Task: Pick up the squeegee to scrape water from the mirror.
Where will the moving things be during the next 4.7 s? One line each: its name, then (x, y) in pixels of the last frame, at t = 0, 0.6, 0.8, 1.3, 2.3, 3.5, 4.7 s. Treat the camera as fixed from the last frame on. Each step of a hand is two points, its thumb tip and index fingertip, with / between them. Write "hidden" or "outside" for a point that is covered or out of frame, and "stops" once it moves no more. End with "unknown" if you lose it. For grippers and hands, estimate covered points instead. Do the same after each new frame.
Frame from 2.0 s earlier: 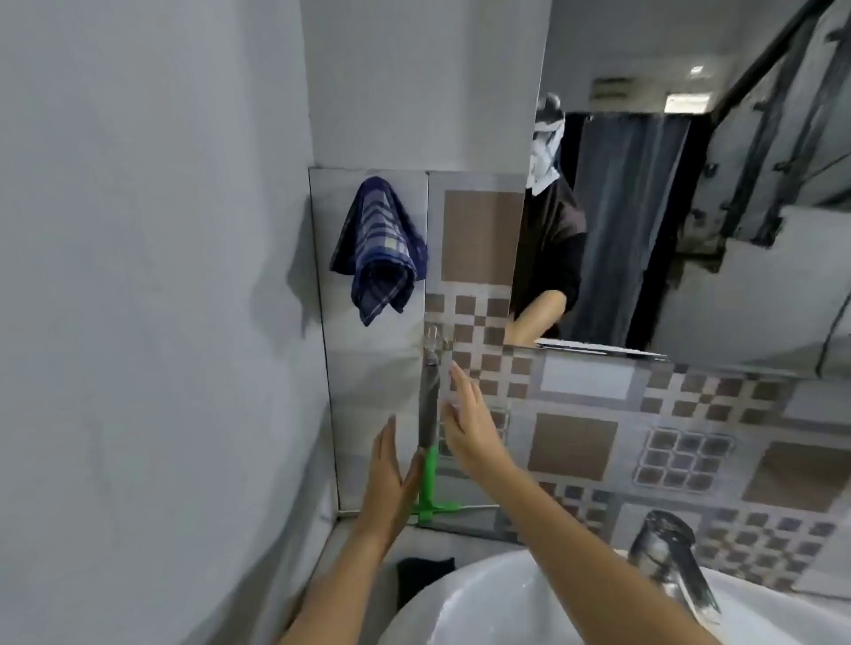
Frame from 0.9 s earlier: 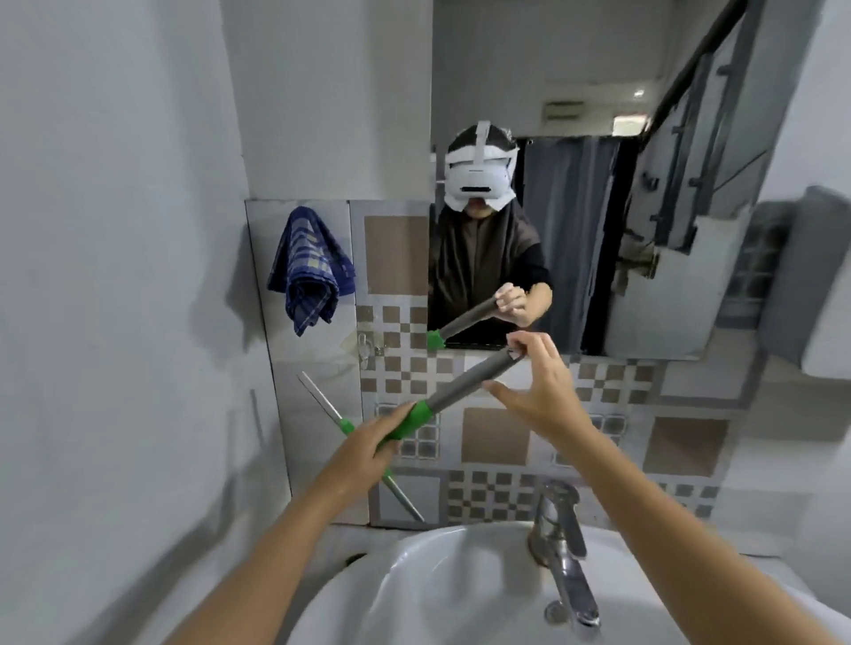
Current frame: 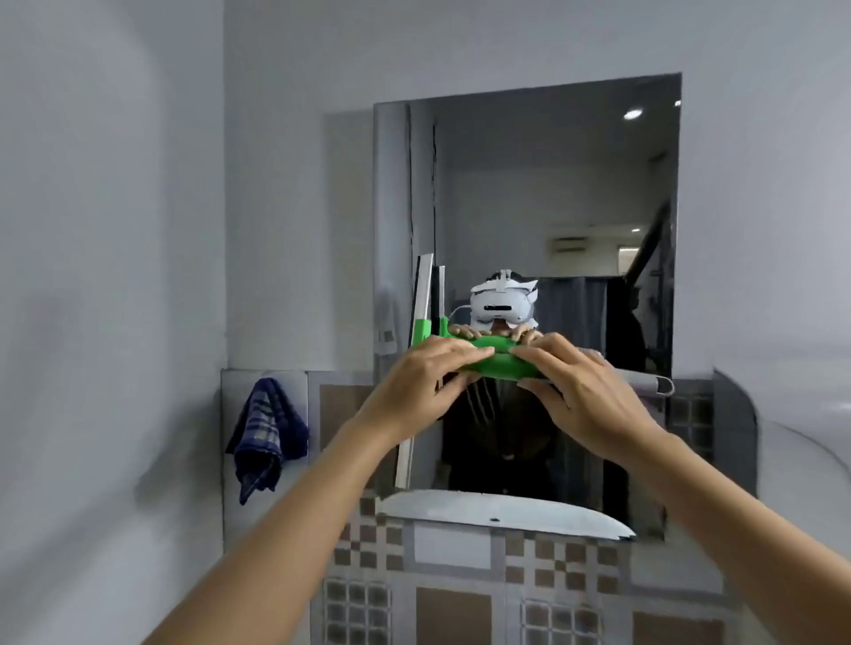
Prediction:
green squeegee with gray handle: (497, 359) (444, 183) (432, 181) (462, 184) (587, 195) (461, 289) (629, 329)
left hand: (468, 376)/(489, 342) (411, 358)/(385, 321) (424, 359)/(384, 321) (426, 360)/(385, 320) (426, 366)/(390, 323) (423, 383)/(384, 334) (438, 433)/(390, 380)
right hand: (522, 382)/(512, 352) (467, 186)/(450, 164) (453, 182)/(435, 162) (489, 185)/(470, 164) (601, 231)/(607, 186) (460, 313)/(496, 284) (646, 353)/(633, 304)

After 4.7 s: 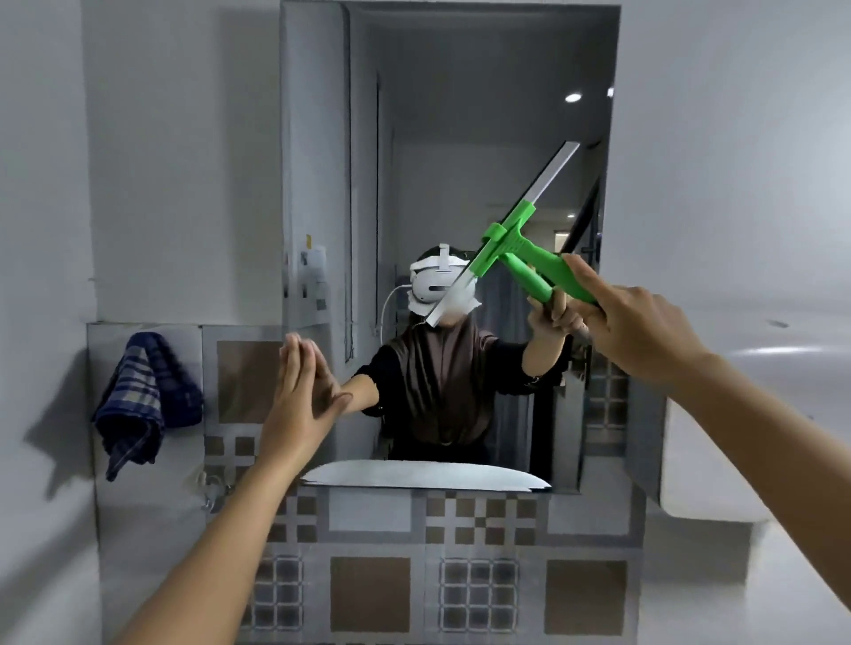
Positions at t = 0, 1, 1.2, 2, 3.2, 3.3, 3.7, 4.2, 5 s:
green squeegee with gray handle: (556, 270) (428, 338) (366, 330) (444, 351) (455, 449) (426, 456) (374, 473) (494, 487) (434, 526)
left hand: (355, 392)/(301, 334) (346, 406)/(306, 345) (338, 413)/(306, 353) (347, 441)/(303, 394) (326, 321)/(304, 271) (325, 323)/(302, 270) (324, 331)/(304, 280) (340, 356)/(309, 307) (333, 363)/(308, 308)
right hand: (572, 299)/(562, 246) (403, 352)/(445, 333) (345, 350)/(391, 323) (466, 383)/(458, 335) (434, 466)/(479, 441) (399, 478)/(444, 453) (355, 514)/(397, 472) (500, 524)/(510, 464) (410, 553)/(444, 522)

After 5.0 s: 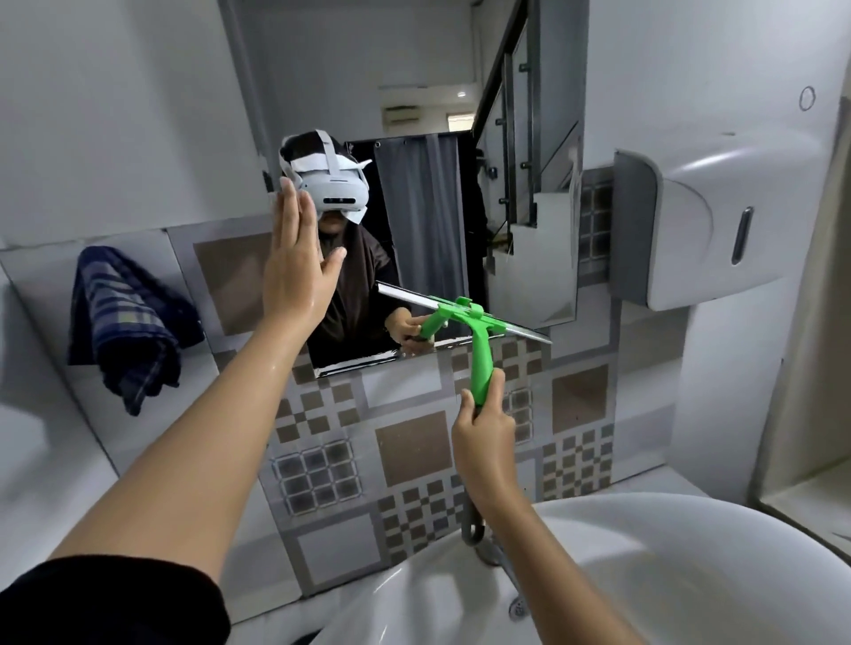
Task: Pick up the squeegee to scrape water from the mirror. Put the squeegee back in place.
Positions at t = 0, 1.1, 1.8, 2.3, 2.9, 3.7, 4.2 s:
green squeegee with gray handle: (481, 367) (419, 437) (310, 426) (233, 469) (227, 570) (265, 557) (272, 544)
left hand: (341, 245)/(299, 184) (371, 314)/(357, 274) (273, 452)/(288, 416) (239, 514)/(229, 475) (260, 602)/(225, 555) (289, 590)/(255, 545) (195, 532)/(178, 495)
right hand: (467, 392)/(487, 362) (418, 473)/(432, 421) (351, 410)/(317, 375) (230, 453)/(287, 386) (226, 570)/(236, 503) (263, 561)/(268, 511) (257, 495)/(266, 453)

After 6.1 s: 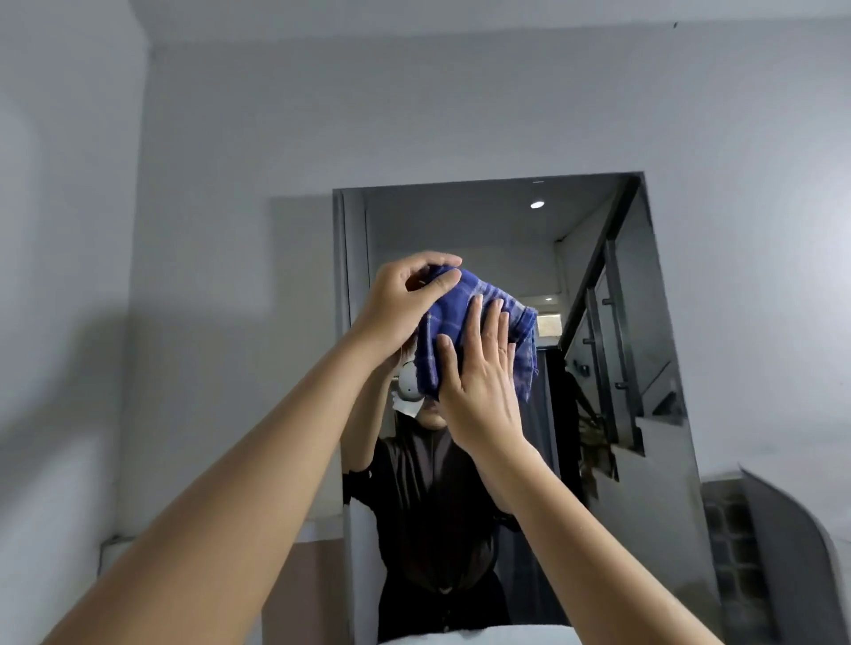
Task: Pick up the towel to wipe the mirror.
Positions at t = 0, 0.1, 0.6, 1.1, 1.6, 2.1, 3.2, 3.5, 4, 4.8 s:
blue plaid towel: (479, 330) (474, 321) (400, 240) (611, 258) (406, 320) (605, 398) (532, 494) (437, 566) (572, 639) outside
left hand: (454, 269)/(460, 259) (429, 261)/(440, 251) (390, 375)/(361, 327) (389, 373)/(361, 328) (400, 465)/(370, 419) (400, 494)/(371, 442) (385, 381)/(365, 337) (392, 413)/(372, 365) (400, 459)/(380, 411) (392, 490)/(374, 441)
right hand: (443, 334)/(480, 291) (436, 323)/(479, 283) (348, 257)/(367, 199) (558, 237)/(605, 203) (378, 359)/(361, 311) (554, 376)/(600, 345) (469, 489)/(508, 447) (417, 619)/(393, 568) (520, 605)/(570, 583) outside/(593, 643)

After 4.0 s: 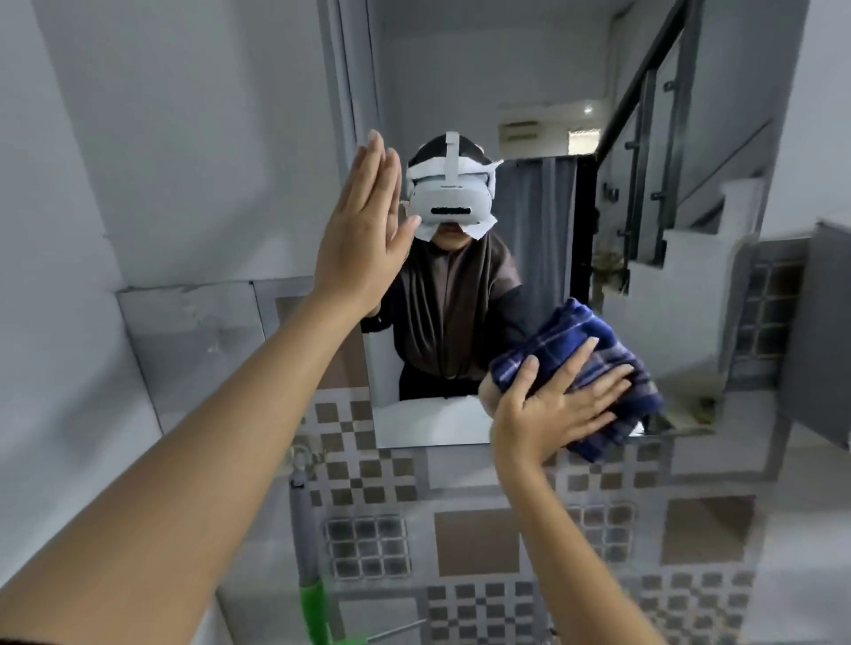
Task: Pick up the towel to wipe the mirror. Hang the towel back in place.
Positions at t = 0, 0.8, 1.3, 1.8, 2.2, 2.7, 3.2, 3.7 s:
blue plaid towel: (577, 379) (592, 421) (420, 417) (401, 423) (254, 522) (211, 425) (208, 374) (187, 379)
left hand: (411, 209)/(386, 151) (403, 244)/(381, 189) (362, 380)/(369, 379) (361, 386)/(366, 384) (264, 420)/(287, 415) (161, 354)/(175, 348) (167, 309)/(174, 300) (159, 345)/(174, 322)
right hand: (531, 354)/(584, 338) (543, 397)/(594, 386) (367, 405)/(413, 378) (396, 437)/(420, 396) (298, 453)/(280, 430) (222, 347)/(225, 348) (231, 314)/(223, 318) (194, 339)/(202, 322)

